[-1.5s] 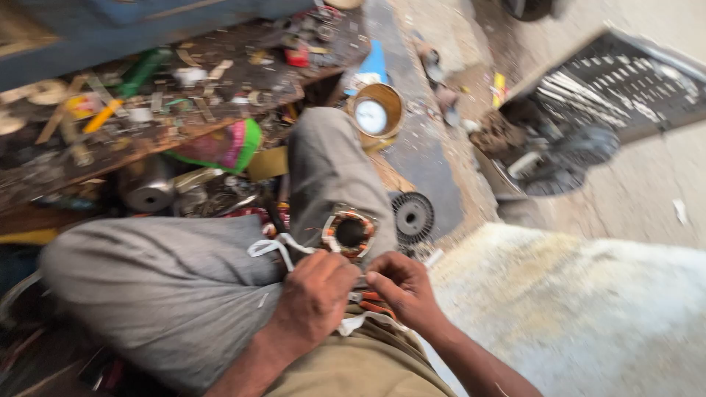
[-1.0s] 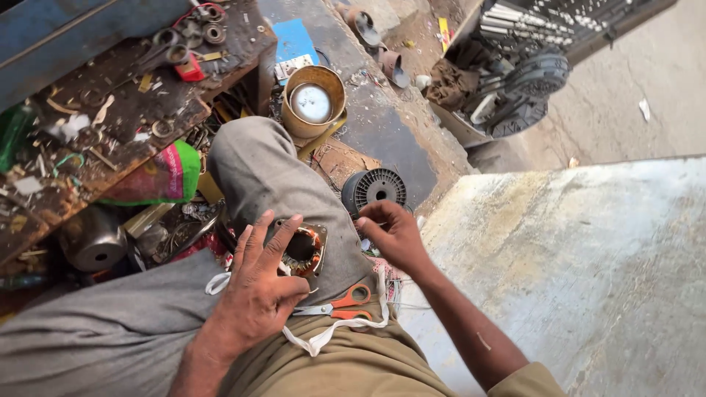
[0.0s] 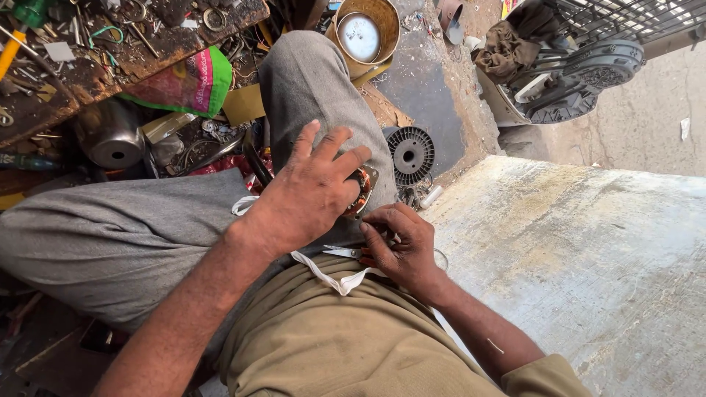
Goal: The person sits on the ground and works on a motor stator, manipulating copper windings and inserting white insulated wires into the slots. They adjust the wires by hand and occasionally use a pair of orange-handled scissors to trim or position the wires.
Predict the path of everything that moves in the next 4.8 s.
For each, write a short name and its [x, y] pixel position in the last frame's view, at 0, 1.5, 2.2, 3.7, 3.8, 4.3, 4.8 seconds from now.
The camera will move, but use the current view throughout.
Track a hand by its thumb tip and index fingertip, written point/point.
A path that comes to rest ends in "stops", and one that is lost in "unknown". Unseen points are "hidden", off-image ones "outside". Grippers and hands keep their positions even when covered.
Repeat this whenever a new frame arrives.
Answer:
motor stator with copper windings: [349, 189] [347, 183] [348, 180] [348, 179] stops
left hand: [349, 190]/[342, 193] [356, 189]/[352, 191] [345, 190]/[339, 181] [339, 195]/[334, 194] [343, 192]/[340, 187] [345, 193]/[340, 191] [353, 205]/[348, 199]
right hand: [364, 227]/[367, 221] [359, 212]/[365, 200] [369, 211]/[375, 207] [368, 216]/[370, 204] [369, 216]/[371, 203] [370, 219]/[373, 205] [355, 206]/[352, 198]

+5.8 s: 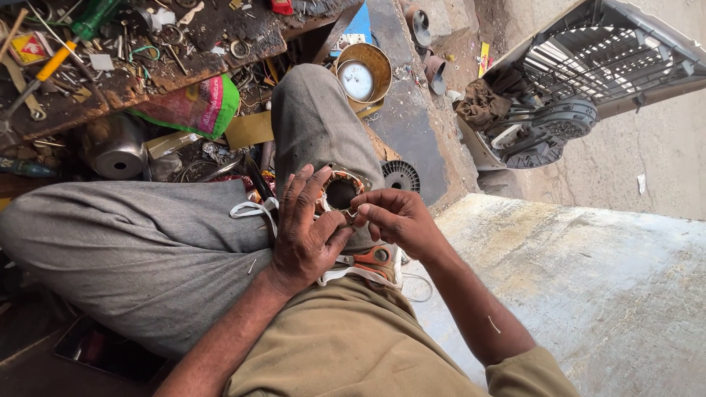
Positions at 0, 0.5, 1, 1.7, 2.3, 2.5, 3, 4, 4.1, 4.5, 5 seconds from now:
motor stator with copper windings: [341, 194] [341, 196] [342, 198] [334, 197] [340, 196] [338, 197] [336, 199] [340, 200] [341, 200] [347, 206] [358, 215]
left hand: [352, 229]/[341, 220] [350, 229]/[344, 214] [338, 233]/[339, 223] [342, 231]/[332, 208] [333, 212]/[330, 206] [326, 203]/[324, 195] [333, 209]/[321, 216] [336, 213]/[332, 209] [337, 220]/[335, 218] [353, 258]/[352, 238] [366, 268]/[369, 249]
right hand: [365, 209]/[356, 204] [363, 216]/[357, 205] [367, 221]/[376, 198] [340, 204]/[337, 197] [358, 221]/[363, 215] [375, 215]/[378, 216] [362, 235]/[366, 227] [366, 236]/[370, 228] [370, 232]/[376, 220] [360, 252]/[358, 249] [379, 254]/[373, 257]

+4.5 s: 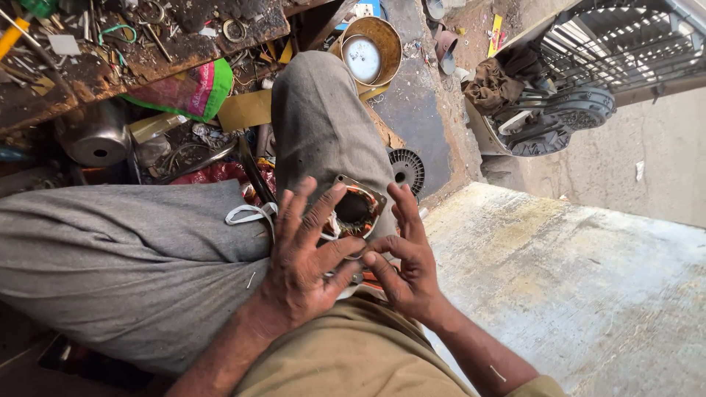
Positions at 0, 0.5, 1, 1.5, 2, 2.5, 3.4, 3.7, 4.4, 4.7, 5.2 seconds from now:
motor stator with copper windings: [353, 208] [365, 219] [364, 218] [360, 218] [352, 216] [348, 212] [349, 201] stops
left hand: [359, 266]/[359, 246] [373, 277]/[377, 259] [346, 229]/[338, 239] [357, 235]/[337, 247] [354, 232]/[332, 246] [351, 226]/[334, 236] [349, 233]/[347, 226] [350, 231]/[350, 219] [360, 222]/[352, 222] [354, 226]/[352, 221] [351, 231]/[346, 227]
right hand: [366, 258]/[364, 254] [387, 263]/[379, 264] [392, 254]/[391, 253] [374, 260]/[376, 250] [354, 260]/[370, 249] [348, 251]/[359, 244] [357, 237]/[359, 229] [361, 229]/[368, 225] [365, 217]/[372, 198] [368, 219]/[363, 209] [367, 222]/[372, 208]

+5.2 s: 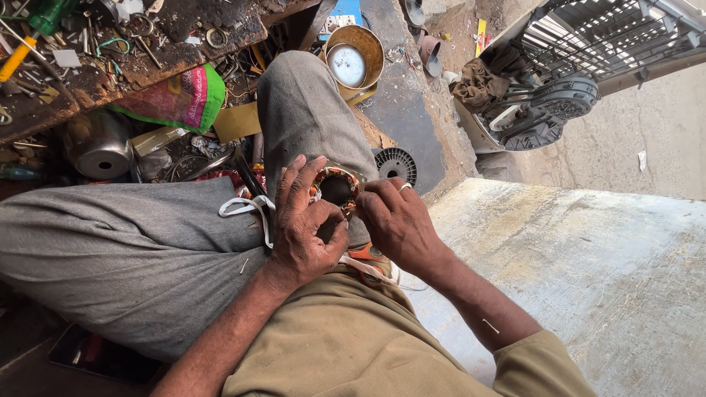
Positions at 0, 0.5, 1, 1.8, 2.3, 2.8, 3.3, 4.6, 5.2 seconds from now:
left hand: [341, 223]/[336, 218] [336, 224]/[334, 221] [339, 226]/[337, 222] [337, 208]/[339, 200] [349, 213]/[344, 207] [347, 216]/[352, 200] [345, 207]/[347, 194] [334, 206]/[340, 188] [339, 212]/[326, 214]
right hand: [355, 213]/[359, 199] [359, 215]/[364, 210] [362, 212]/[362, 205] [349, 217]/[351, 215] [355, 213]/[357, 213] [355, 212]/[356, 211] [355, 210]/[355, 203] [353, 221]/[353, 216] [350, 220]/[353, 216]

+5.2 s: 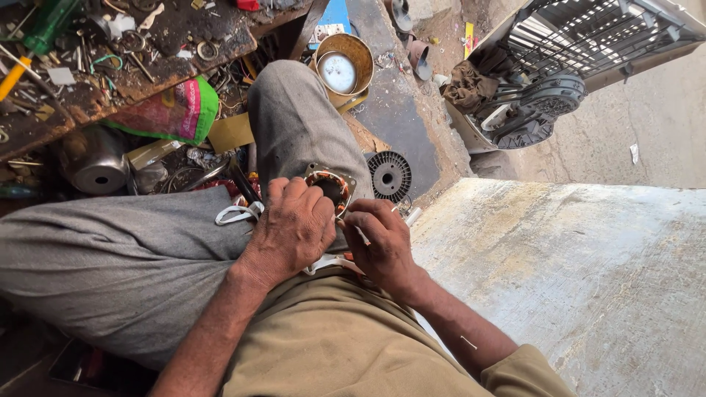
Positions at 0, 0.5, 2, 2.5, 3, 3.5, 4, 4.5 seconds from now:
motor stator with copper windings: [328, 192] [327, 190] [316, 189] [316, 188] [314, 177] [321, 185] stops
left hand: [334, 215]/[322, 218] [334, 219]/[332, 213] [337, 210]/[335, 199] [334, 201]/[329, 193] [331, 185]/[324, 179] [334, 203]/[331, 199] [339, 199]/[338, 196] [340, 197]/[339, 193]
right hand: [346, 224]/[348, 220] [346, 225]/[344, 218] [338, 232]/[327, 210] [324, 216]/[324, 209] [330, 195]/[334, 190] [341, 217]/[347, 209] [348, 213]/[349, 203] [350, 213]/[345, 204]

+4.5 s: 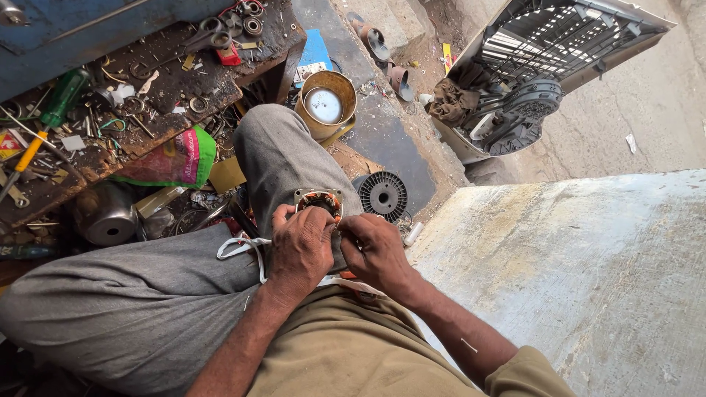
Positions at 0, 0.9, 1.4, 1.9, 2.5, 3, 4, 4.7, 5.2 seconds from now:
left hand: [334, 221]/[332, 217] [324, 229]/[328, 212] [346, 258]/[356, 235] [309, 234]/[310, 226] [319, 232]/[317, 231] [312, 226]/[309, 234] [326, 221]/[318, 226] [333, 233]/[324, 228] [332, 237]/[329, 225]
right hand: [346, 235]/[340, 227] [362, 228]/[361, 224] [357, 252]/[354, 249] [357, 245]/[355, 244] [354, 244]/[355, 238] [353, 244]/[353, 238] [343, 237]/[348, 233] [348, 240]/[332, 225] [345, 231]/[336, 226]

